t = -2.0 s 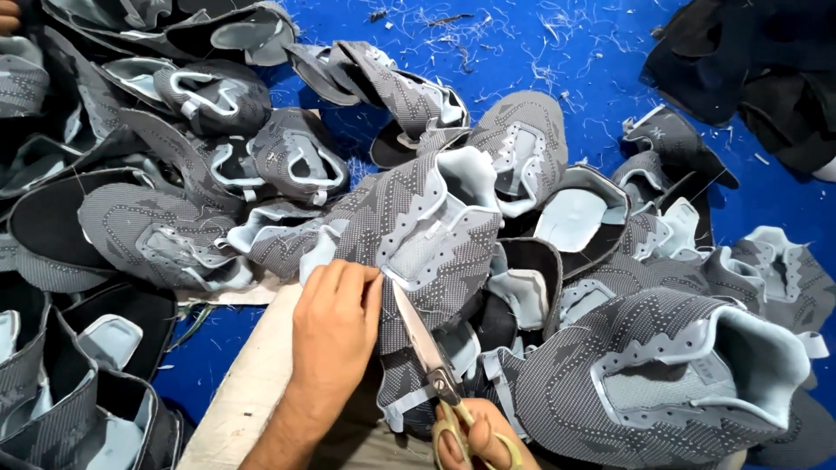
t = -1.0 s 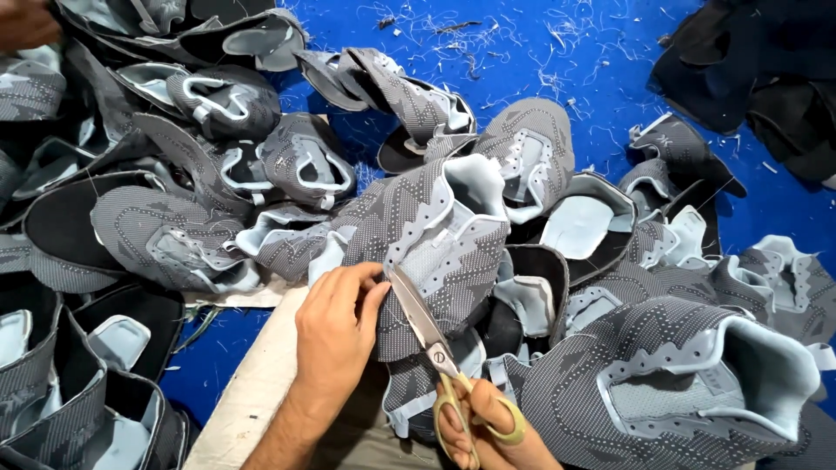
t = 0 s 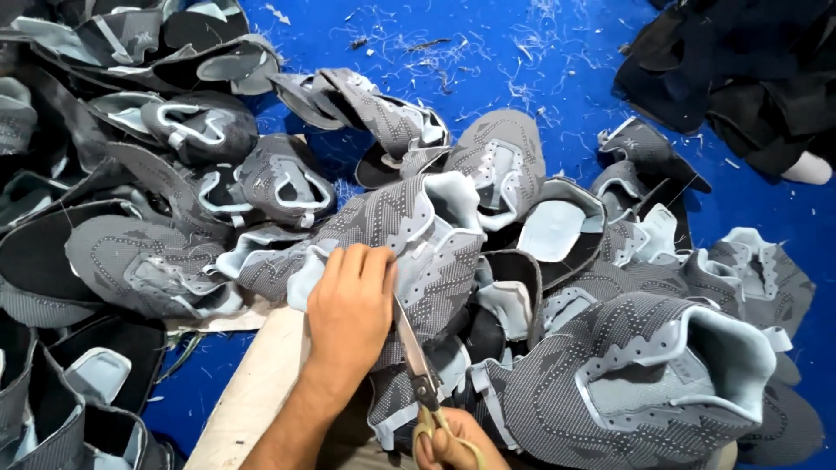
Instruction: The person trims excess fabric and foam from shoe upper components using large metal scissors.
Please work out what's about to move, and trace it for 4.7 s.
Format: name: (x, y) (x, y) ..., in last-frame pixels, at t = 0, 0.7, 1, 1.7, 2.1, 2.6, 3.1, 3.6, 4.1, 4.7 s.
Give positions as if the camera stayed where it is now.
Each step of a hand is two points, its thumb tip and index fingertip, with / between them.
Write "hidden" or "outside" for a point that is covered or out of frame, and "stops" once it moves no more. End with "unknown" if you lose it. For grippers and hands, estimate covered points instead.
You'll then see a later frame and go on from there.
large metal scissors with brass handles: (423, 388) (449, 367) (454, 372) (467, 383) (505, 417) (453, 402) (440, 417) (436, 412) (423, 413) (434, 407)
gray knit shoe upper: (405, 265) (402, 264) (400, 263) (397, 271) (386, 285) (393, 286) (390, 284) (389, 289) stops
left hand: (399, 273)/(387, 259) (382, 268)/(374, 269) (377, 268)/(369, 270) (341, 315)/(317, 289) (396, 395)/(405, 370) (381, 345)/(360, 301) (365, 323)/(365, 318) (351, 307)/(348, 307) (273, 304)/(256, 273) (390, 272)/(376, 270)
right hand: (438, 433)/(432, 450) (469, 418)/(446, 427) unknown

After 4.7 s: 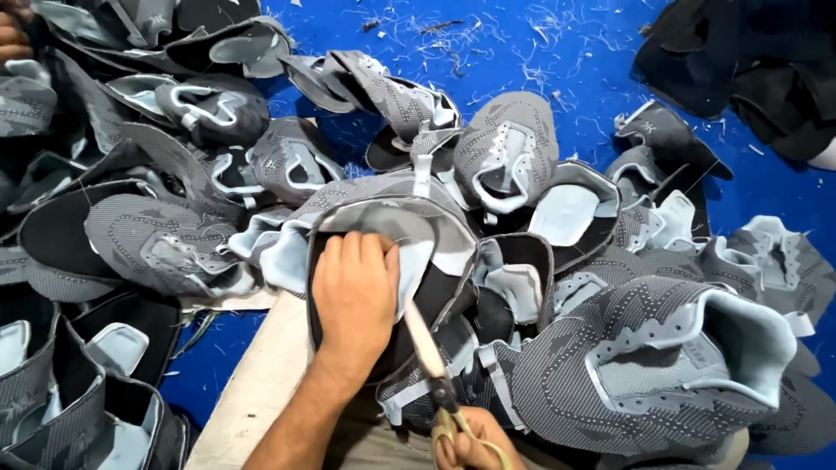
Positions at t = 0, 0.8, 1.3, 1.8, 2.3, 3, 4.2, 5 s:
large metal scissors with brass handles: (441, 390) (439, 354) (434, 368) (435, 375) (425, 376) (437, 388) (472, 430) (465, 440)
left hand: (398, 255)/(384, 252) (383, 264)/(369, 264) (372, 268)/(366, 270) (359, 267)/(355, 269) (386, 270)/(380, 242) (357, 256)/(341, 237) (390, 352)/(370, 323) (381, 340)/(367, 330)
right hand: (465, 441)/(452, 449) (466, 395)/(451, 416) (472, 403)/(450, 431) (465, 410)/(445, 437) (440, 416)/(436, 437) (453, 433)/(447, 445) outside outside

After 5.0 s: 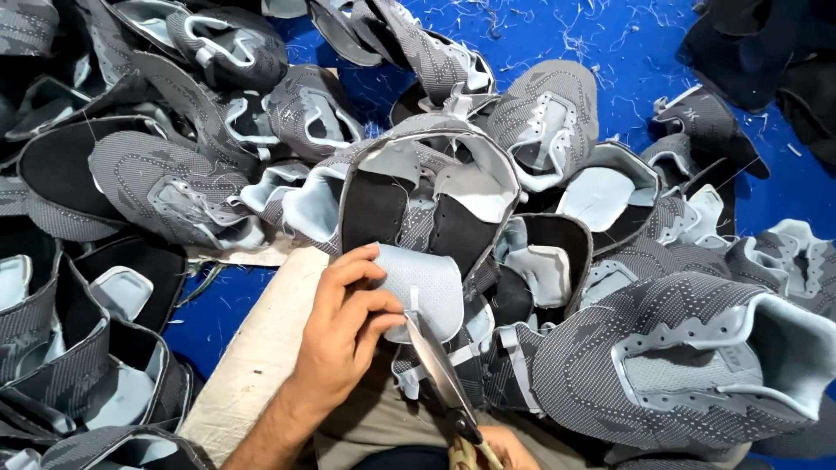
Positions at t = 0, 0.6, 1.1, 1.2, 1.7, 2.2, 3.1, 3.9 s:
large metal scissors with brass handles: (462, 418) (475, 424) (453, 395) (455, 393) (456, 416) (460, 384) (425, 378) (426, 381)
left hand: (401, 314)/(389, 302) (383, 310)/(376, 306) (379, 318)/(376, 301) (390, 322)/(386, 305) (391, 320)/(385, 304) (383, 327)/(374, 310) (302, 190)/(269, 141) (341, 180)/(337, 160)
right hand: (471, 464)/(461, 461) (479, 459)/(468, 447) (464, 454)/(458, 449) (466, 451)/(458, 449) (495, 459)/(458, 453) (485, 438)/(469, 445) (429, 417)/(426, 425) (421, 425)/(428, 427)

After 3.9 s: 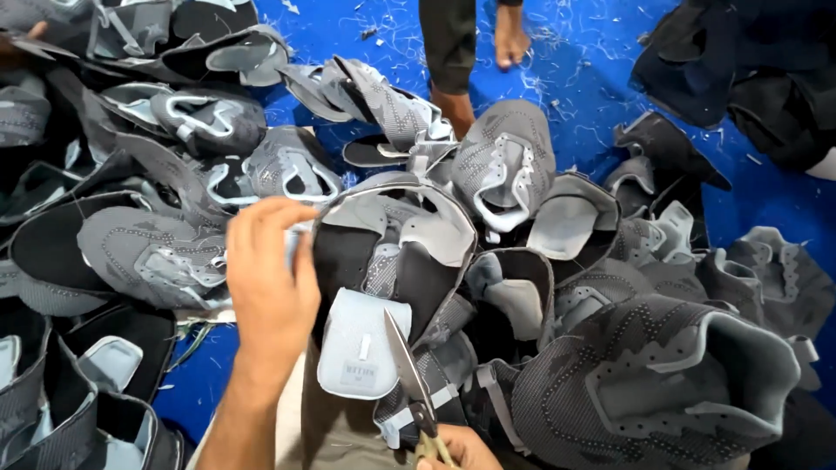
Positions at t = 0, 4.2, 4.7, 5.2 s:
large metal scissors with brass handles: (423, 414) hidden hidden (459, 412)
gray knit shoe upper: (389, 274) (430, 275) (413, 294) (394, 279)
left hand: (308, 228)/(302, 211) (361, 296)/(348, 268) (345, 295)/(339, 269) (382, 382)/(395, 360)

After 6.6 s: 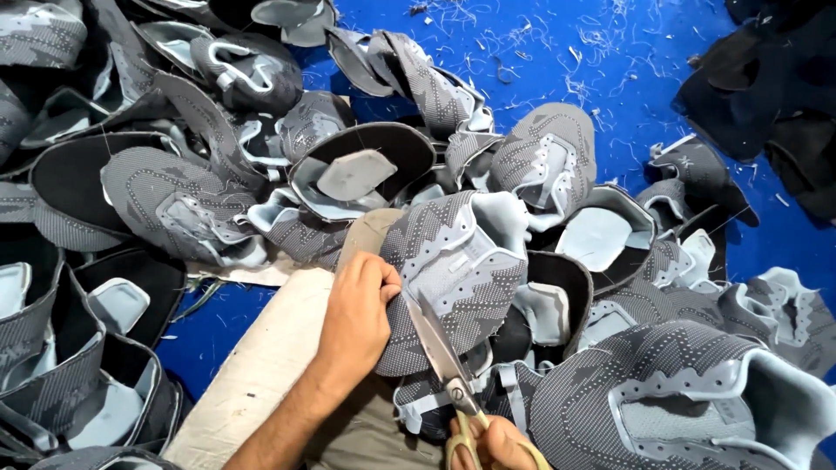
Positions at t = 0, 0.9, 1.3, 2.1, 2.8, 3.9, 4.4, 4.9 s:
large metal scissors with brass handles: (460, 393) (502, 351) (481, 443) (502, 398) (477, 417) (491, 411) (491, 417) (491, 423)
gray knit shoe upper: (448, 278) (445, 296) (442, 313) (472, 297) (461, 296) (464, 305) (450, 311) (387, 251)
left hand: (389, 286)/(389, 280) (400, 307)/(376, 275) (412, 393)/(434, 379) (403, 310)/(413, 299) (369, 283)/(384, 242) (451, 347)/(446, 289) (472, 345)/(484, 313) (352, 303)/(365, 294)
right hand: (499, 426)/(464, 432) (519, 387)/(493, 413) outside/(455, 469) (482, 440)/(477, 462) (450, 459)/(471, 459) (459, 450)/(465, 456) unknown

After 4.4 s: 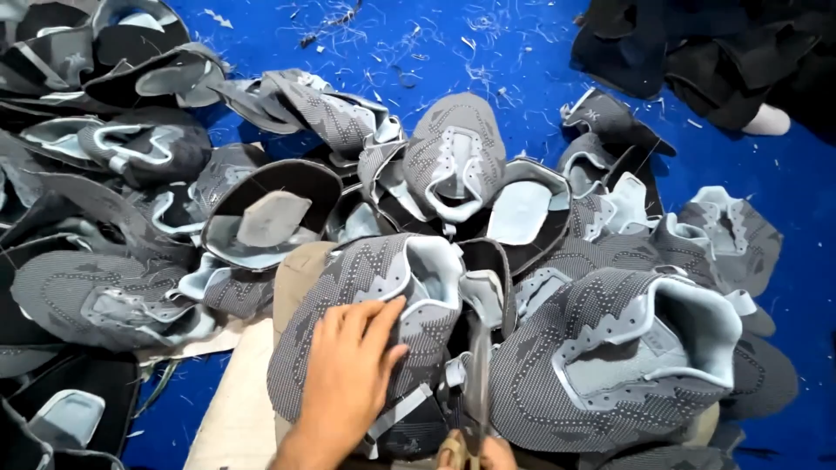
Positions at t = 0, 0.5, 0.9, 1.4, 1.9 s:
large metal scissors with brass handles: (470, 404) (471, 410) (447, 350) (414, 314) (406, 326)
gray knit shoe upper: (368, 320) (294, 280) (345, 305) (333, 292) (331, 290)
left hand: (399, 345)/(400, 312) (273, 340)/(281, 329) (298, 352)/(311, 341) (374, 369)/(368, 320) (358, 337)/(353, 331)

